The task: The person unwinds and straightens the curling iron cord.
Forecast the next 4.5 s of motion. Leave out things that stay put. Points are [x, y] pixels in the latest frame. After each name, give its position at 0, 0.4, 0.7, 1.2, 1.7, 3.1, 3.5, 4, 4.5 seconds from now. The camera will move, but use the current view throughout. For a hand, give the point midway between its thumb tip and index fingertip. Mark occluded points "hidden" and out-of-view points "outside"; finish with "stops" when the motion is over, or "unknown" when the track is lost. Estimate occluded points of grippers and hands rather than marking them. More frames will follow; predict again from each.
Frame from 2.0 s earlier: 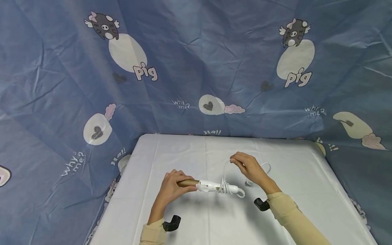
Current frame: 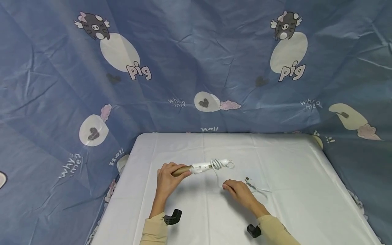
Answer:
white and gold curling iron with cord: [196, 168] [194, 167] [194, 167] [195, 170] [196, 171] [200, 180] stops
left hand: [185, 170] [183, 169] [182, 169] [184, 171] [184, 172] [189, 180] stops
right hand: [219, 187] [217, 193] [219, 195] [222, 192] [225, 184] [233, 155] [232, 154] [228, 156] [226, 163]

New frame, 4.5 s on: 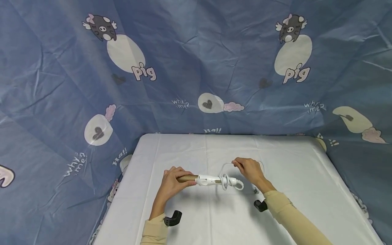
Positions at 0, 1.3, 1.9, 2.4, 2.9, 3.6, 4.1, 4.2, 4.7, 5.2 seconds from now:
white and gold curling iron with cord: [203, 180] [199, 171] [199, 170] [200, 170] [205, 171] [206, 171] [203, 172] stops
left hand: [191, 180] [188, 172] [188, 172] [189, 171] [194, 171] [195, 172] [193, 173] stops
right hand: [229, 164] [223, 189] [214, 184] [212, 181] [215, 184] [220, 182] [220, 179] [221, 178] [223, 168] [223, 159]

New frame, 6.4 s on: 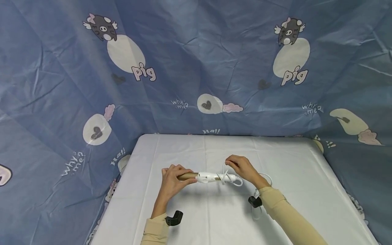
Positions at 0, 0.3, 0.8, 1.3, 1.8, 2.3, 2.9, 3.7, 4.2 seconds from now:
white and gold curling iron with cord: [202, 177] [202, 176] [200, 173] [199, 172] [199, 171] [197, 173] [198, 174] [198, 178] [194, 172]
left hand: [191, 177] [191, 176] [189, 174] [189, 173] [188, 172] [187, 173] [187, 174] [186, 178] [183, 173]
right hand: [221, 164] [221, 168] [221, 175] [219, 183] [216, 192] [217, 192] [222, 180] [227, 161] [222, 168]

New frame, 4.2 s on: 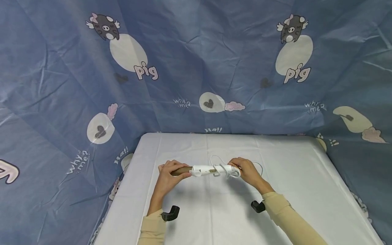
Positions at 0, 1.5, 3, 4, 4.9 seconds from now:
white and gold curling iron with cord: [197, 170] [199, 167] [201, 169] [202, 175] [204, 178]
left hand: [186, 171] [188, 167] [191, 169] [191, 175] [192, 177]
right hand: [225, 167] [218, 200] [222, 200] [233, 162] [230, 155]

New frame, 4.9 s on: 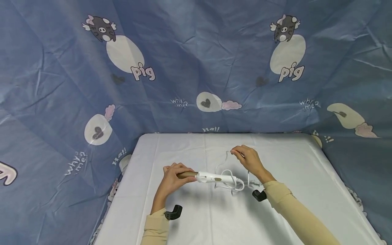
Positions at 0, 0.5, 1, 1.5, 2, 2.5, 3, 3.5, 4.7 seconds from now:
white and gold curling iron with cord: [202, 177] [200, 175] [199, 170] [199, 168] [198, 168] [199, 169] [199, 171] [199, 175] [198, 180]
left hand: [191, 176] [189, 175] [188, 171] [188, 168] [188, 169] [188, 170] [187, 171] [188, 175] [186, 179]
right hand: [227, 153] [224, 164] [220, 177] [215, 188] [215, 196] [217, 191] [218, 186] [220, 172] [223, 156]

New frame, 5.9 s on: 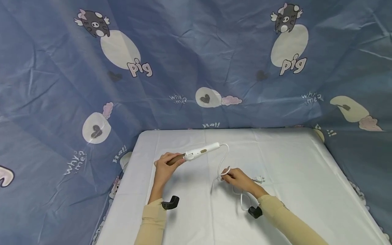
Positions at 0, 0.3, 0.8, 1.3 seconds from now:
white and gold curling iron with cord: [189, 155] [193, 152] [199, 153] [204, 158]
left hand: [179, 157] [183, 154] [189, 153] [196, 156]
right hand: [218, 178] [220, 185] [227, 188] [235, 193]

